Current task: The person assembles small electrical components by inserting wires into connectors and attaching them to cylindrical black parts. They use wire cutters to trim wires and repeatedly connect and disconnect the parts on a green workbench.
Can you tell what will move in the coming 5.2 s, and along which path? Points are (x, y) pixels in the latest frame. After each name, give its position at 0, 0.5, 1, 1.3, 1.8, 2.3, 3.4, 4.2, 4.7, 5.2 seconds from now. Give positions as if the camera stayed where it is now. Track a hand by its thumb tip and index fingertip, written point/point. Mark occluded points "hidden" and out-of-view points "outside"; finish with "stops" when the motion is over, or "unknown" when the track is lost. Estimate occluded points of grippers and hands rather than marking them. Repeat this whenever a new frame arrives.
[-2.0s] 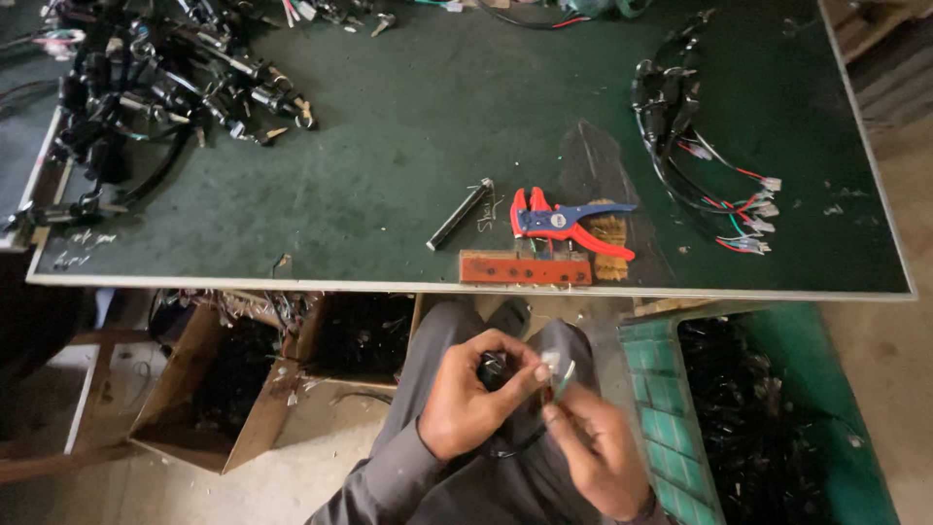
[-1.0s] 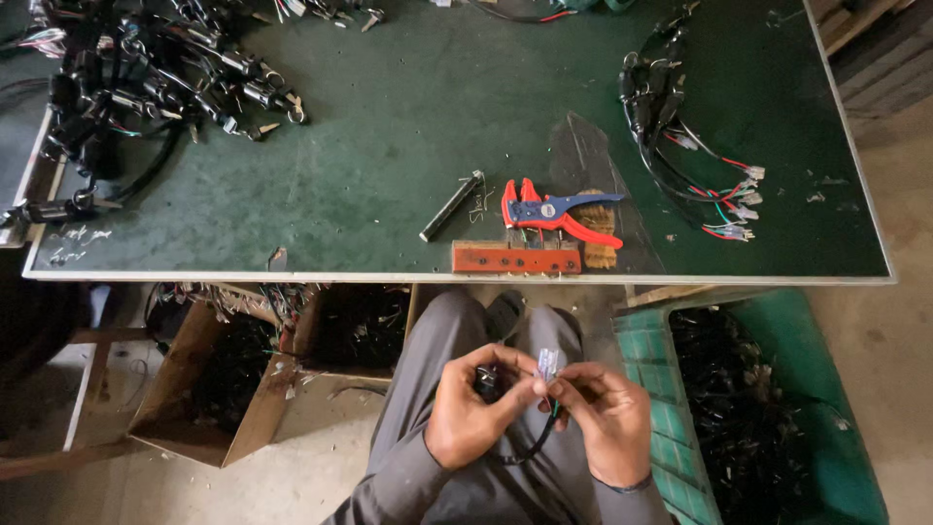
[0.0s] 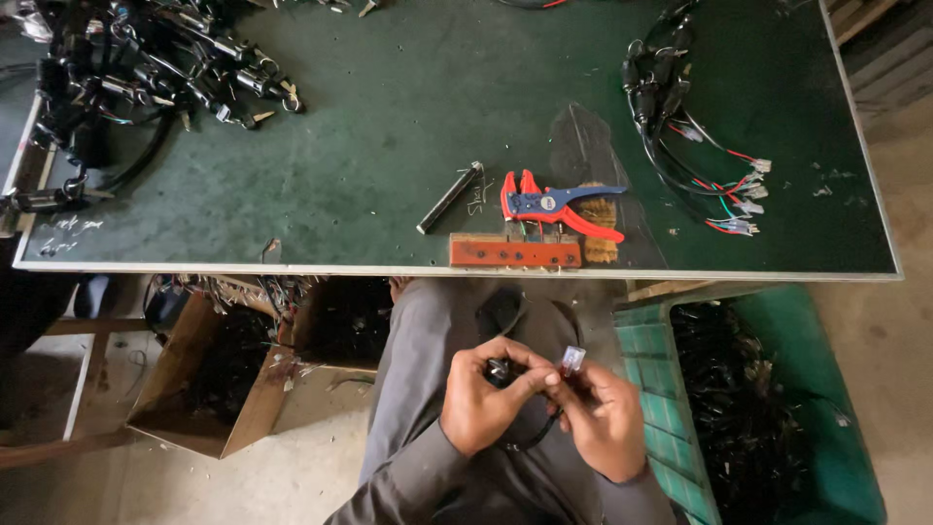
black ignition switch with keys and wires: (500, 372) (486, 331) (484, 329) (485, 326) (490, 331) (477, 308) (491, 288) (472, 299) (495, 304) (491, 302)
left hand: (547, 369)/(543, 370) (533, 339)/(529, 336) (529, 325)/(523, 330) (521, 313)/(530, 310) (534, 320)/(539, 324) (517, 295)/(520, 297) (515, 263)/(511, 254) (499, 268)/(498, 272) (528, 289)/(531, 304) (523, 287)/(524, 301)
right hand: (550, 380)/(547, 376) (534, 352)/(525, 353) (529, 343)/(522, 333) (537, 324)/(527, 316) (538, 336)/(531, 334) (538, 295)/(546, 296) (544, 283)/(549, 266) (556, 271)/(588, 251) (554, 291)/(559, 296) (549, 289)/(555, 291)

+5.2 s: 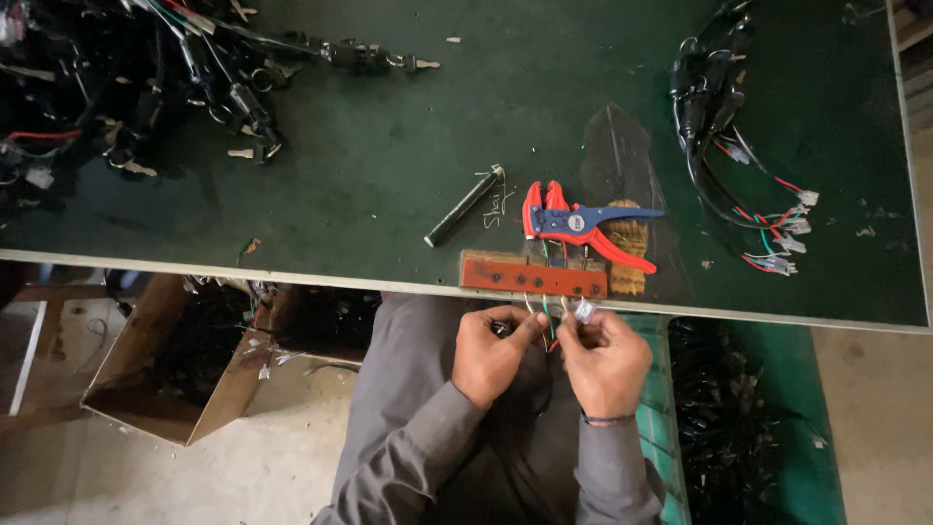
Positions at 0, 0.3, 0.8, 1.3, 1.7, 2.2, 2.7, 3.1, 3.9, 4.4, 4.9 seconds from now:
black ignition switch with keys and wires: (501, 328) (498, 327) (504, 326) (498, 326) (530, 374) (553, 417) (560, 412) (553, 426) (549, 410) (554, 420) (551, 425)
left hand: (540, 318)/(538, 332) (538, 316)/(537, 329) (542, 314)/(533, 332) (538, 310)/(535, 323) (567, 451)/(575, 404) (567, 448)/(574, 395) (563, 438)/(579, 388) (568, 455)/(580, 368) (548, 426)/(560, 392) (550, 439)/(572, 408) (583, 479)/(555, 422)
right hand: (565, 317)/(570, 320) (579, 320)/(583, 313) (570, 311)/(563, 322) (544, 328)/(540, 319) (544, 319)/(536, 318) (576, 431)/(584, 405) (577, 431)/(580, 414) (584, 420)/(581, 405) (630, 418)/(638, 444) (580, 411)/(581, 437) (644, 381)/(620, 386)

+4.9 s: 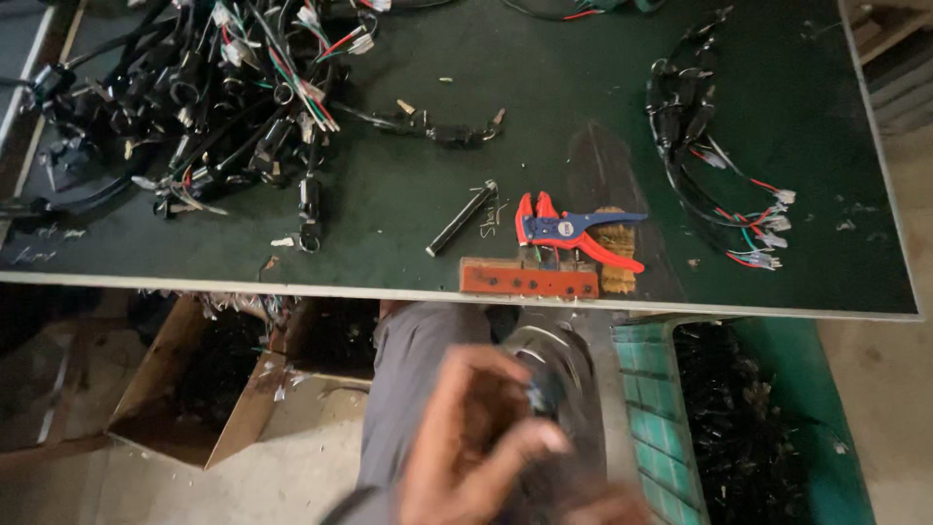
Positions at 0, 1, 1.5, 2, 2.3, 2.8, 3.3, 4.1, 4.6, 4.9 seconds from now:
black ignition switch with keys and wires: (539, 397) (688, 164) stops
black ignition switch with keys and wires: hidden hidden (84, 21) (451, 288) (553, 407) (481, 393) (494, 364) (491, 372) (496, 377) (495, 356)
left hand: (563, 431)/(536, 382) (241, 174)/(224, 148) (121, 3)/(111, 2) (431, 366)/(478, 312) (502, 418)/(515, 347) (462, 366)/(465, 360) (542, 367)/(542, 347) (536, 368)/(537, 353) (540, 373)/(540, 366) (533, 348)/(539, 343)
right hand: (630, 358)/(609, 366) (480, 442)/(471, 438) (503, 427)/(495, 422) (557, 393)/(574, 352) (627, 395)/(601, 398) (638, 385)/(597, 383) (535, 407)/(518, 409) (563, 408)/(547, 372) (563, 393)/(554, 396) (557, 349)/(554, 350)

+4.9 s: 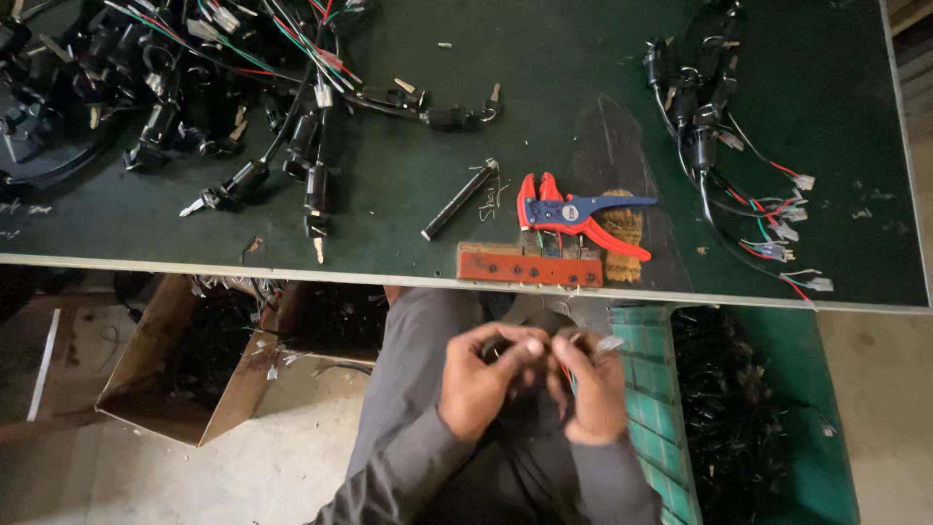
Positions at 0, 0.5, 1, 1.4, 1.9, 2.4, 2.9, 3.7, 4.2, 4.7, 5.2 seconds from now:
black ignition switch with keys and wires: (496, 351) (489, 320) (489, 318) (488, 315) (502, 325) (503, 316) stops
left hand: (536, 346)/(542, 340) (522, 311)/(526, 301) (523, 305)/(524, 309) (521, 303)/(523, 308) (538, 300)/(547, 320) (537, 301)/(538, 319) (538, 301)/(537, 320) (536, 301)/(535, 320) (534, 303)/(532, 324) (534, 304)/(531, 323) (534, 296)/(526, 306)
right hand: (561, 344)/(557, 345) (552, 306)/(563, 308) (544, 308)/(555, 309) (546, 306)/(555, 308) (554, 294)/(576, 295) (557, 302)/(562, 299) (562, 301)/(571, 294) (578, 304)/(578, 306) (563, 309)/(559, 306) (558, 304)/(558, 302) (545, 314)/(539, 309)

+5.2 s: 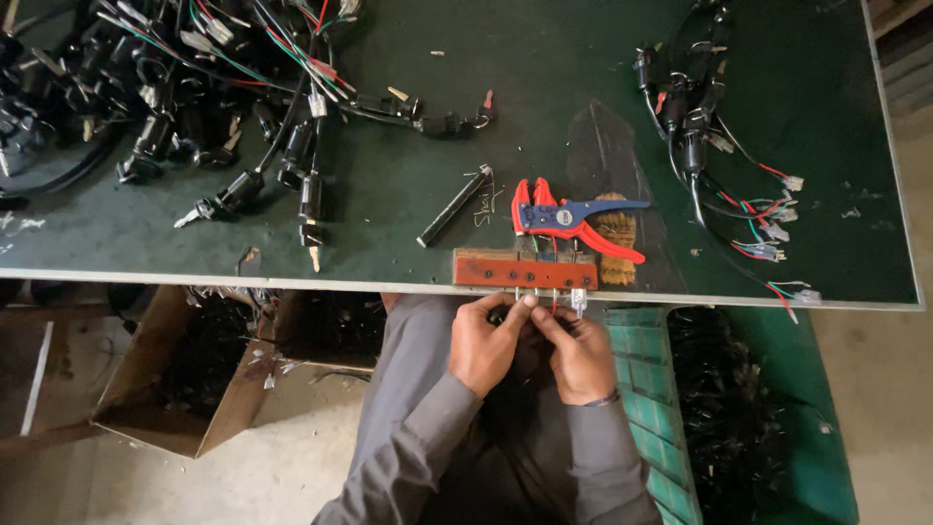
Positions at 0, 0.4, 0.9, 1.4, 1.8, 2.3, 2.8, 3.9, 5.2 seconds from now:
black ignition switch with keys and wires: (497, 315) (546, 415) (548, 393) (547, 401) (533, 391) (540, 395) (542, 396) (569, 411) (566, 412)
left hand: (531, 298)/(523, 308) (563, 455)/(568, 396) (560, 423)/(562, 388) (563, 436)/(560, 400) (550, 414)/(561, 372) (553, 418)/(561, 370) (551, 418)/(563, 370) (535, 296)/(538, 318) (537, 291)/(546, 311)
right hand: (542, 316)/(535, 311) (551, 305)/(534, 310) (579, 403)/(585, 391) (576, 402)/(586, 383) (650, 386)/(643, 374) (602, 386)/(608, 374) (601, 400)/(612, 395) (607, 415)/(614, 415) (604, 413)/(611, 414)

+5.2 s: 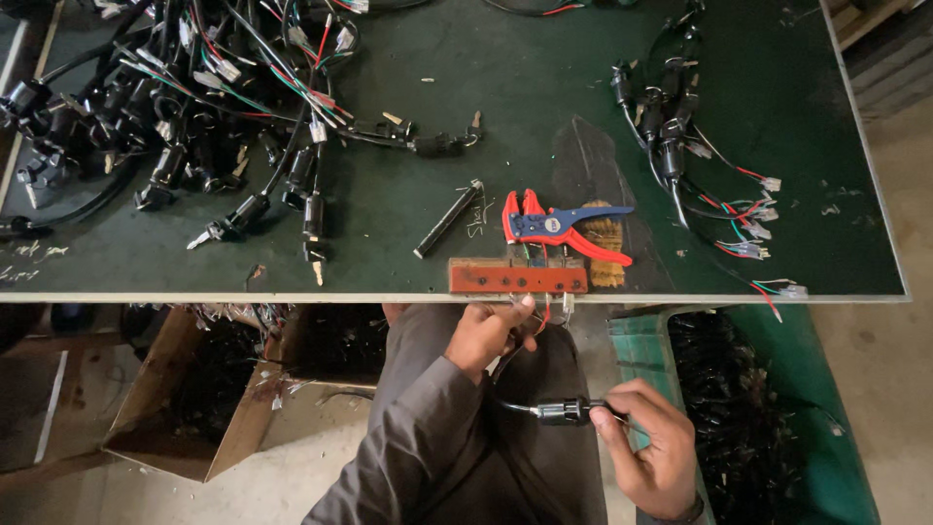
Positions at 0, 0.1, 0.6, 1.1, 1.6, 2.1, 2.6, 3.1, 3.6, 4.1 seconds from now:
black ignition switch with keys and wires: (563, 413) (563, 411) (564, 408) (563, 408) (561, 409) (567, 417) (573, 423) (579, 427) (551, 428) (556, 428)
left hand: (529, 299)/(539, 317) (530, 299)/(539, 315) (528, 297)/(539, 331) (527, 300)/(529, 337) (533, 298)/(527, 336) (520, 296)/(533, 310) (546, 311)/(544, 324) (513, 377)/(515, 372) (544, 458)/(544, 397) (449, 366)/(452, 334)
right hand: (597, 410)/(605, 411) (599, 410)/(605, 410) (597, 405)/(601, 406) (596, 404)/(599, 405) (594, 406)/(599, 407) (602, 413)/(609, 413) (608, 418)/(616, 421) (611, 420)/(614, 417) (599, 434)/(592, 436) (589, 449)/(582, 451)

